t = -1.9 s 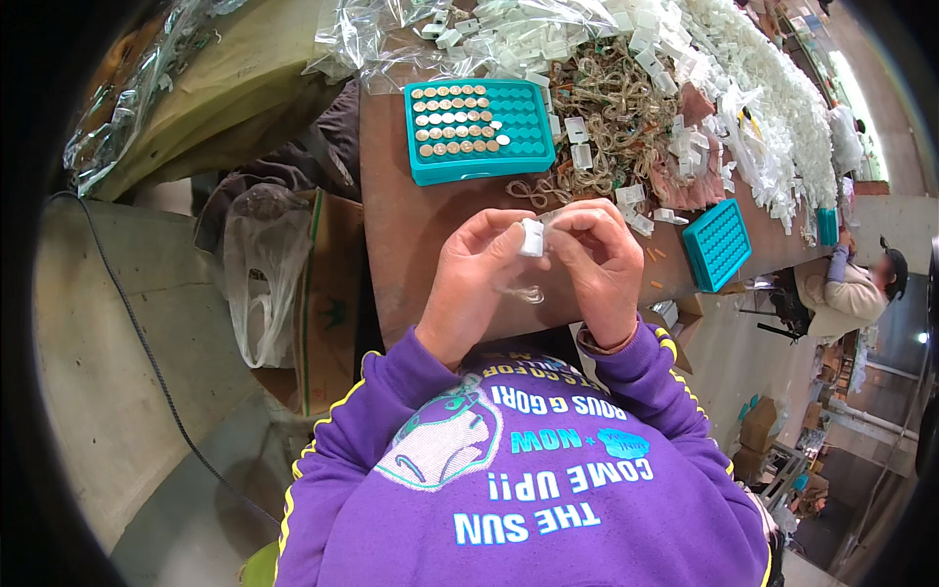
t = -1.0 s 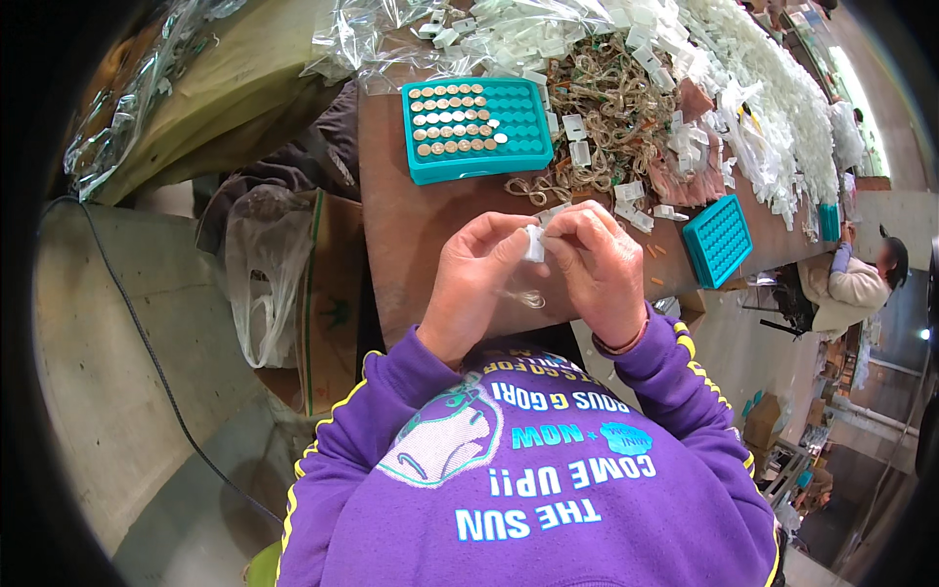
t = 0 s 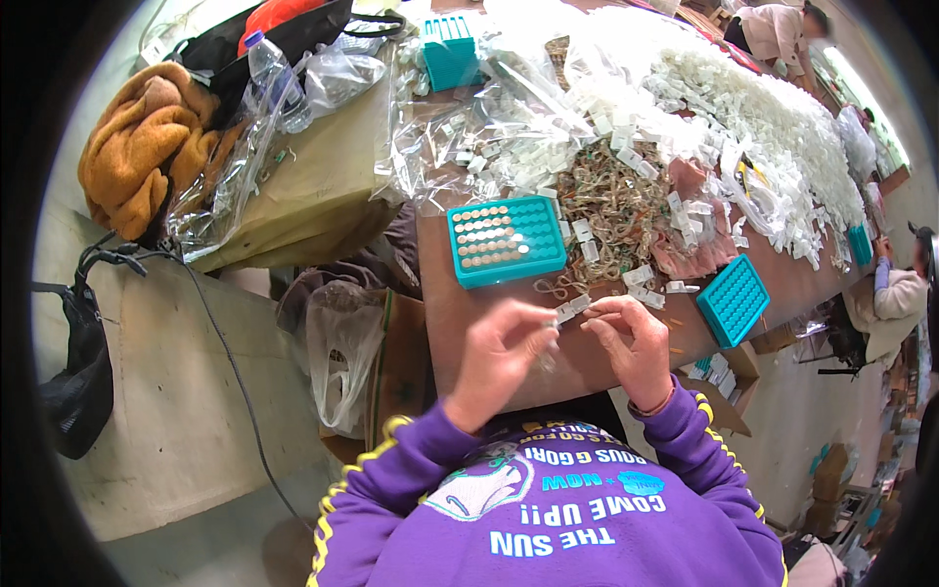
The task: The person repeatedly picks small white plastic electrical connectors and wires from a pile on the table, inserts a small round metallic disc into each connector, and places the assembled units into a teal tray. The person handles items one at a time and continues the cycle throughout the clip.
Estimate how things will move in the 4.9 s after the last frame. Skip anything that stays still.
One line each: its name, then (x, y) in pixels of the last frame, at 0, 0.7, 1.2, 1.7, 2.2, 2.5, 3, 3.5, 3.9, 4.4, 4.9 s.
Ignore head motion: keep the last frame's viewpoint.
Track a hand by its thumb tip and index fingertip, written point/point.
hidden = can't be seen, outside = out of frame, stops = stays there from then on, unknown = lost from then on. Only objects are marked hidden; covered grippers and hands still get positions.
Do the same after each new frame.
white hinged plastic battery case: (587, 242) (587, 242) (597, 244) (531, 353) (531, 342) (538, 333) (538, 337) (533, 339) (544, 356) (500, 342) (512, 331)
coiled LED wire with small circuit board: hidden (625, 306) (623, 304) (624, 313) (633, 316) (625, 315) (636, 316) (574, 346) (563, 322) (578, 335) (587, 341)
left hand: (550, 320)/(552, 303) (574, 242)/(582, 225) (592, 250)/(596, 232) (523, 334)/(524, 324) (530, 318)/(546, 311) (556, 324)/(562, 316) (562, 331)/(568, 327) (564, 339)/(570, 327) (565, 355)/(563, 338) (534, 344)/(539, 318) (524, 335)/(539, 317)
right hand: (587, 325)/(591, 311) (619, 344)/(622, 338) (631, 321)/(634, 313) (638, 329)/(642, 330) (650, 314)/(657, 313) (645, 324)/(651, 320) (657, 314)/(663, 310) (584, 352)/(588, 340) (572, 320)/(565, 308) (590, 310)/(578, 294) (590, 317)/(580, 312)

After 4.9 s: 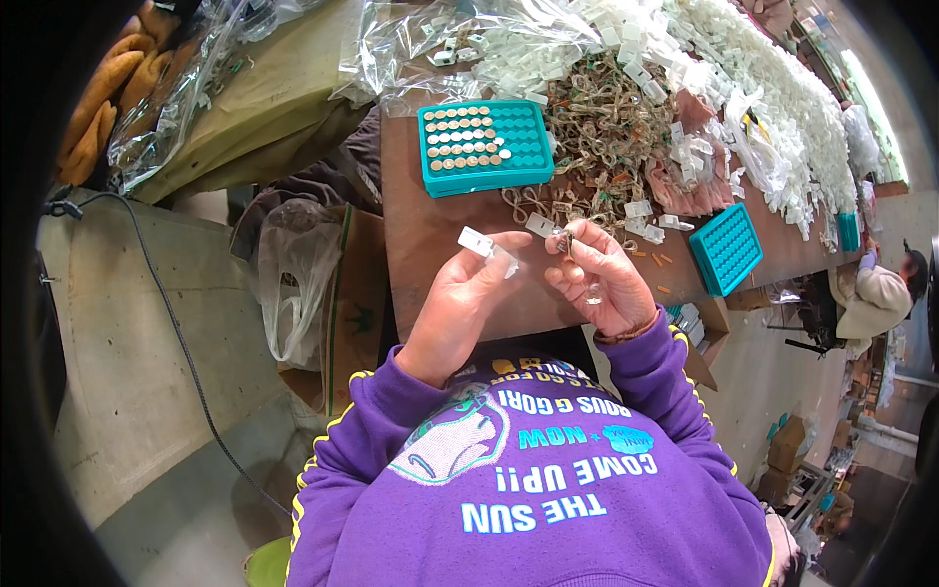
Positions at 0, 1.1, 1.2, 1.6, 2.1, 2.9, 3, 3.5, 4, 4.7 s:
white hinged plastic battery case: (486, 249) (500, 269) (499, 268) (503, 244) (518, 236) (516, 242) (517, 246) (521, 261) (494, 248) (496, 249)
coiled LED wire with small circuit board: (575, 267) (560, 301) (560, 301) (552, 293) (550, 289) (542, 304) (544, 306) (554, 326) (536, 289) (532, 301)
left hand: (500, 255)/(518, 235) (525, 277)/(525, 265) (526, 278)/(526, 266) (504, 256)/(521, 230) (513, 256)/(516, 232) (515, 261)/(509, 247) (516, 267)/(509, 253) (528, 291)/(510, 275) (511, 268)/(490, 264) (509, 270)/(490, 263)
right hand: (579, 240)/(567, 233) (551, 270)/(544, 276) (550, 271)/(543, 276) (548, 258)/(539, 255) (547, 252)/(530, 253) (532, 264)/(524, 265) (534, 268)/(528, 272) (536, 269)/(532, 280) (536, 288)/(532, 280) (531, 286)/(529, 274)

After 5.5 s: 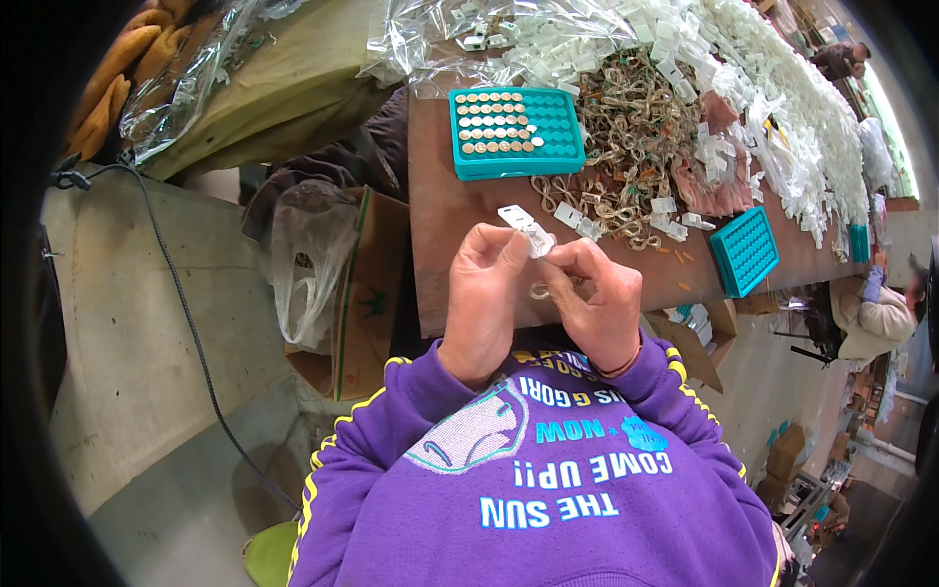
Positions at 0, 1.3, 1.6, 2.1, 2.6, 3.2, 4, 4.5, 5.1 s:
white hinged plastic battery case: (528, 232) (509, 183) (520, 188) (524, 192) (513, 188) (516, 187) (516, 188) (547, 215) (546, 232)
coiled LED wire with small circuit board: (543, 289) (523, 248) (523, 253) (523, 258) (522, 256) (521, 255) (517, 262) (533, 280) (540, 287)
small round button cell: (537, 141) (532, 134) (521, 191) (525, 210) (515, 204) (519, 204) (535, 218) (545, 228) hidden
left hand: (517, 235)/(519, 238) (494, 194)/(502, 184) (509, 199)/(511, 192) (510, 199)/(513, 195) (497, 193)/(506, 189) (503, 195)/(507, 190) (501, 195)/(508, 194) (523, 211)/(540, 196) (526, 216)/(552, 214)
right hand: (544, 271)/(549, 267) (542, 131)/(541, 118) (537, 200)/(535, 187) (543, 197)/(534, 183) (551, 155)/(552, 133) (544, 188)/(539, 176) (534, 215)/(524, 194) (549, 190)/(542, 179) (557, 252)/(552, 222)

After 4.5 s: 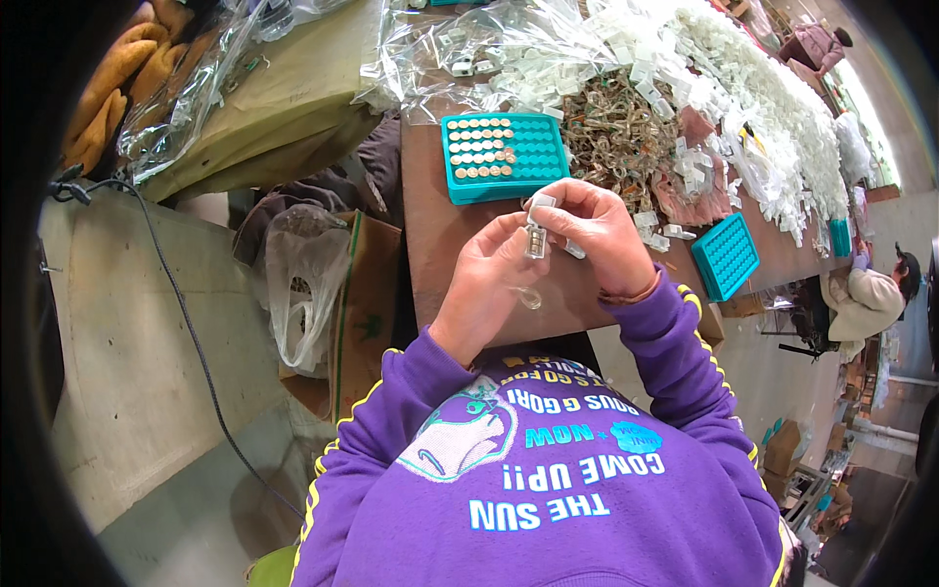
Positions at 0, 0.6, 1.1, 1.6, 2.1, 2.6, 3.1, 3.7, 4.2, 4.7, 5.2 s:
white hinged plastic battery case: (537, 235) (537, 251) (528, 237) (523, 240) (529, 241) (525, 237) (533, 242) (550, 244) stops
left hand: (515, 232)/(530, 217) (518, 237)/(542, 233) (507, 231)/(521, 222) (504, 235)/(516, 224) (509, 234)/(517, 222) (507, 227)/(516, 219) (511, 231)/(519, 219) (532, 230)/(545, 222) (537, 238)/(546, 221) (543, 237)/(551, 228) (542, 238)/(550, 234)
right hand: (539, 211)/(532, 201) (548, 269)/(543, 241) (596, 258)/(607, 229) (683, 214)/(684, 210) (695, 211)/(696, 210) (696, 210)/(697, 204) (694, 210)/(694, 202) (571, 244)/(565, 214) (573, 244)/(568, 215) (577, 247)/(561, 228) (572, 247)/(571, 235)

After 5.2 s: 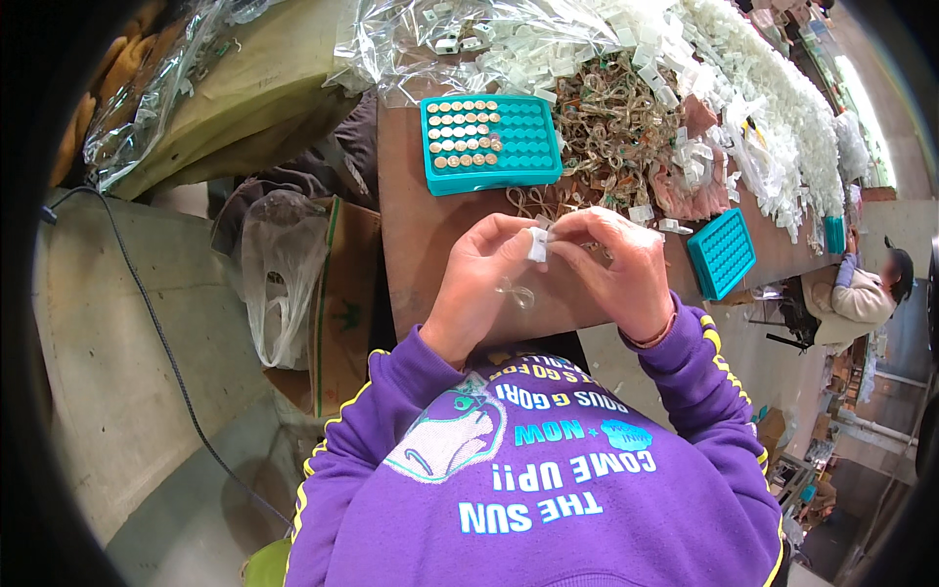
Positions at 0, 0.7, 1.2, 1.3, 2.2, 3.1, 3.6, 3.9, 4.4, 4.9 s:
white hinged plastic battery case: hidden hidden hidden hidden hidden (510, 257) (486, 249) (463, 247) (462, 252) (487, 254)
coiled LED wire with small circuit board: hidden hidden hidden hidden hidden hidden (589, 217) (549, 234) (556, 254) (538, 249)
left hand: (529, 234)/(537, 228) (523, 234)/(536, 229) (538, 163)/(542, 122) (516, 114)/(531, 73) (560, 63)/(544, 52) (486, 269)/(497, 251) (526, 244)/(523, 207) (514, 238)/(513, 221) (514, 245)/(504, 239) (517, 251)/(519, 231)
right hand: (561, 245)/(560, 233) (554, 244)/(556, 237) (594, 258)/(608, 235) (599, 267)/(608, 249) (607, 277)/(610, 269) (552, 209)/(553, 207) (589, 226)/(575, 219) (585, 243)/(551, 218) (563, 271)/(560, 262) (545, 260)/(550, 244)

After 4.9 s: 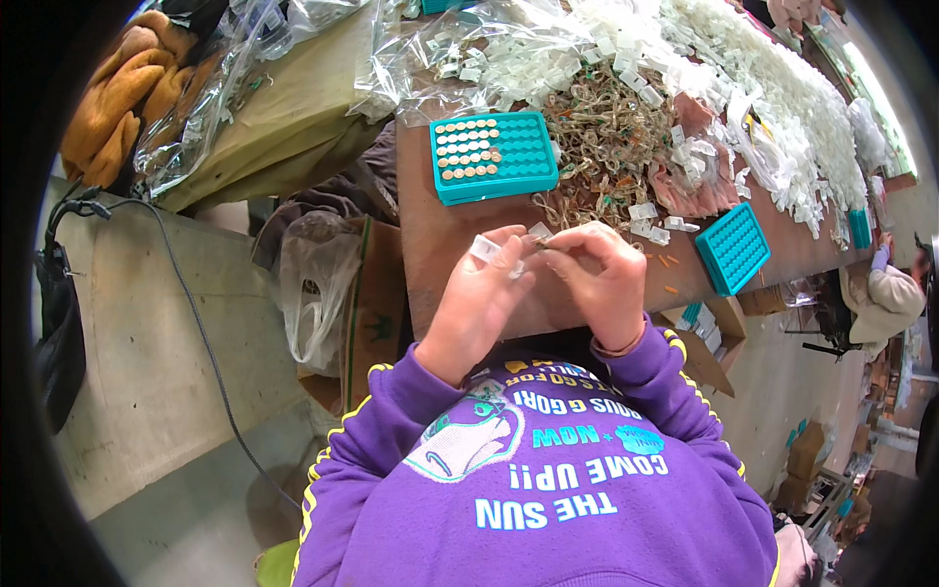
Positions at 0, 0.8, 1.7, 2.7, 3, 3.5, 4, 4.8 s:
white hinged plastic battery case: (493, 254) (512, 252) (518, 249) (513, 242) (489, 222) (477, 207) (481, 204) (495, 207)
coiled LED wire with small circuit board: (538, 248) (544, 318) (542, 305) (531, 307) (516, 279) (498, 264) stops
left hand: (518, 250)/(523, 233) (521, 278)/(505, 255) (522, 263)/(508, 261) (500, 250)/(504, 251) (476, 230)/(488, 229) (463, 213)/(468, 210) (467, 214)/(475, 209) (483, 216)/(486, 213)
right hand: (546, 257)/(549, 242) (534, 278)/(528, 277) (542, 284)/(537, 287) (527, 283)/(526, 284) (525, 260)/(525, 250) (498, 174)/(503, 167) (507, 154)/(508, 146) (510, 217)/(508, 214)

